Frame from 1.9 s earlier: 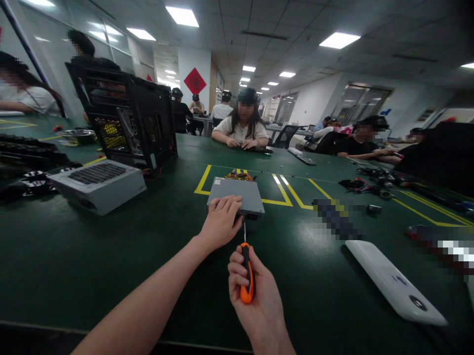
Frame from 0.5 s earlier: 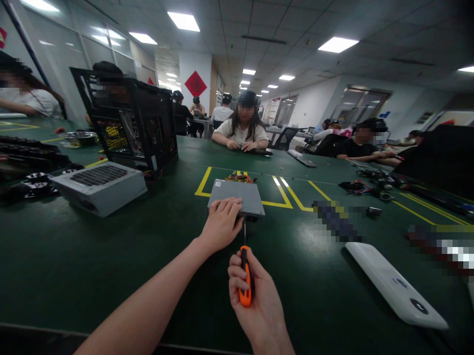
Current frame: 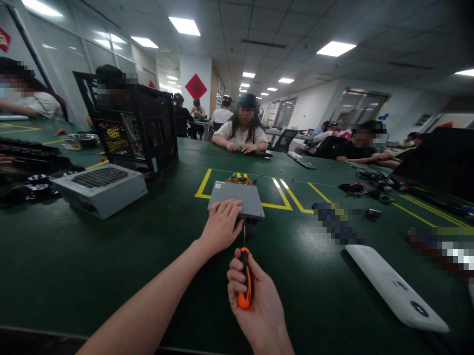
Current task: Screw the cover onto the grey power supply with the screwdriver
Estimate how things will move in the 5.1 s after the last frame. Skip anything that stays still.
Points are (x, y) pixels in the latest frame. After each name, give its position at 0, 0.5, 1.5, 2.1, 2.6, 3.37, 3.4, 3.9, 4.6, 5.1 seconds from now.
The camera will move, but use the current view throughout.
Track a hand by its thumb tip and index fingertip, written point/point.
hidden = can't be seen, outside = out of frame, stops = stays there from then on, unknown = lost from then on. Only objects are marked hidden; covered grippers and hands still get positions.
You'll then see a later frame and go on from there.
orange and black screwdriver: (244, 273) (245, 273) (246, 273) (246, 273) (264, 286) (268, 292) (267, 292) (268, 292) (269, 295) (257, 299)
left hand: (240, 220)/(244, 212) (241, 220)/(244, 212) (240, 220)/(244, 212) (240, 220)/(244, 211) (241, 220)/(244, 211) (247, 237)/(247, 237) (248, 237)/(247, 238) (252, 240)/(249, 242) (254, 227)/(254, 226) (247, 222)/(246, 222)
right hand: (247, 254)/(239, 251) (248, 254)/(239, 251) (248, 255)/(240, 252) (248, 254)/(239, 252) (265, 268)/(257, 266) (271, 273)/(264, 272) (271, 273)/(263, 272) (271, 272)/(262, 272) (272, 274)/(262, 276) (262, 275)/(248, 279)

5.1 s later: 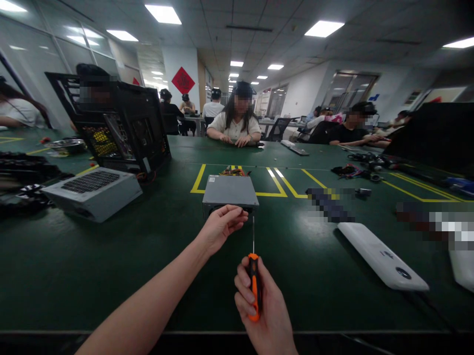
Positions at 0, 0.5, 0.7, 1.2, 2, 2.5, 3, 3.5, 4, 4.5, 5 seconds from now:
orange and black screwdriver: (253, 279) (249, 281) (248, 280) (249, 281) (251, 280) (251, 282) (256, 270) (254, 277) (262, 268) (262, 263) (263, 261)
small metal screw: (244, 212) (245, 212) (244, 212) (245, 212) (247, 216) (247, 216) (251, 211) (247, 217) (255, 213) stops
left hand: (241, 211)/(240, 211) (242, 213)/(244, 208) (243, 214)/(246, 208) (244, 215)/(247, 207) (243, 213)/(251, 215) (247, 216)/(248, 218) (245, 215)/(253, 217) (247, 216)/(247, 218) (244, 214)/(252, 218) (246, 216)/(249, 216) (236, 213)/(244, 206)
right hand: (256, 258)/(244, 263) (251, 258)/(235, 265) (250, 258)/(235, 267) (251, 260)/(236, 266) (253, 259)/(239, 264) (254, 258)/(240, 264) (256, 250)/(249, 254) (254, 255)/(244, 257) (262, 250)/(258, 250) (262, 246)/(257, 243) (262, 248)/(256, 245)

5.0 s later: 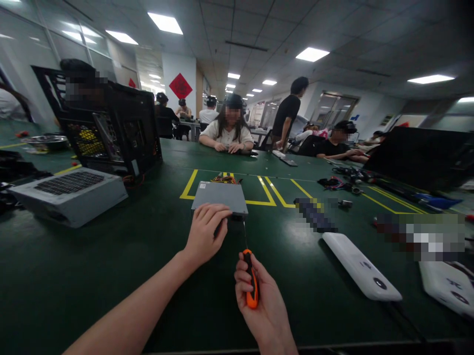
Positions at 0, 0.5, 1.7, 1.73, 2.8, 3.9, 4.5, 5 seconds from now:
orange and black screwdriver: (250, 272) (248, 269) (243, 268) (243, 268) (244, 268) (249, 269) (259, 266) (261, 257)
right hand: (250, 258)/(244, 254) (249, 257)/(243, 252) (244, 255)/(239, 255) (244, 255)/(240, 256) (247, 254)/(241, 255) (249, 254)/(242, 253) (257, 258)/(258, 253) (257, 258)/(257, 248)

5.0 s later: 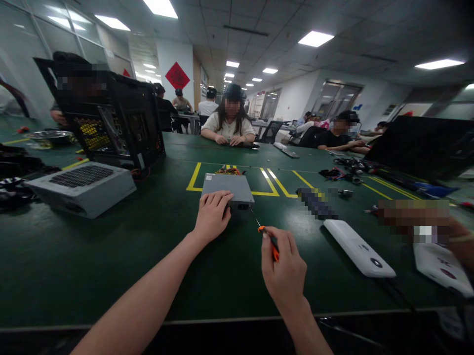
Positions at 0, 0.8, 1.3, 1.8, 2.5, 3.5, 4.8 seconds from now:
right hand: (266, 240)/(265, 232) (265, 244)/(265, 239) (264, 244)/(265, 238) (272, 244)/(276, 235) (265, 247)/(266, 240) (267, 245)/(271, 234) (262, 250)/(264, 241)

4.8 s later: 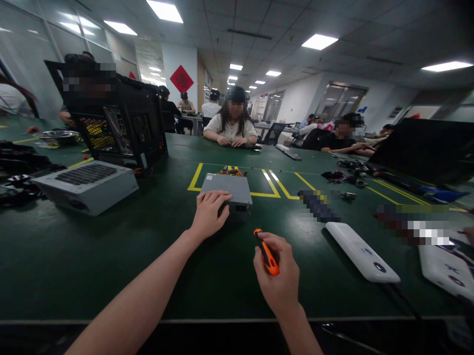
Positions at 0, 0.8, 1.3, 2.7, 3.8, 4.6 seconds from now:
right hand: (261, 251)/(263, 241) (263, 252)/(263, 240) (264, 252)/(265, 239) (259, 250)/(258, 239) (264, 247)/(260, 235) (267, 243)/(269, 230)

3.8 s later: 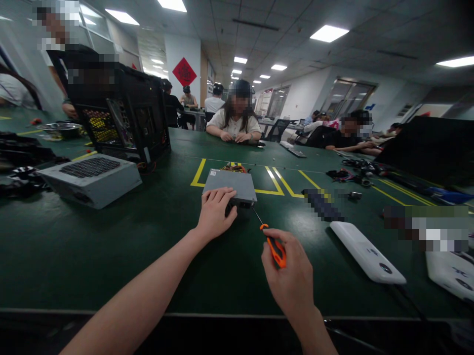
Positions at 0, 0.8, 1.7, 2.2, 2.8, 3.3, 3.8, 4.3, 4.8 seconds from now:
right hand: (270, 245)/(267, 233) (274, 241)/(276, 228) (271, 244)/(274, 234) (262, 247)/(260, 237) (270, 245)/(271, 233) (269, 246)/(272, 232) (267, 249)/(269, 241) (266, 248)/(268, 241) (264, 250)/(264, 245)

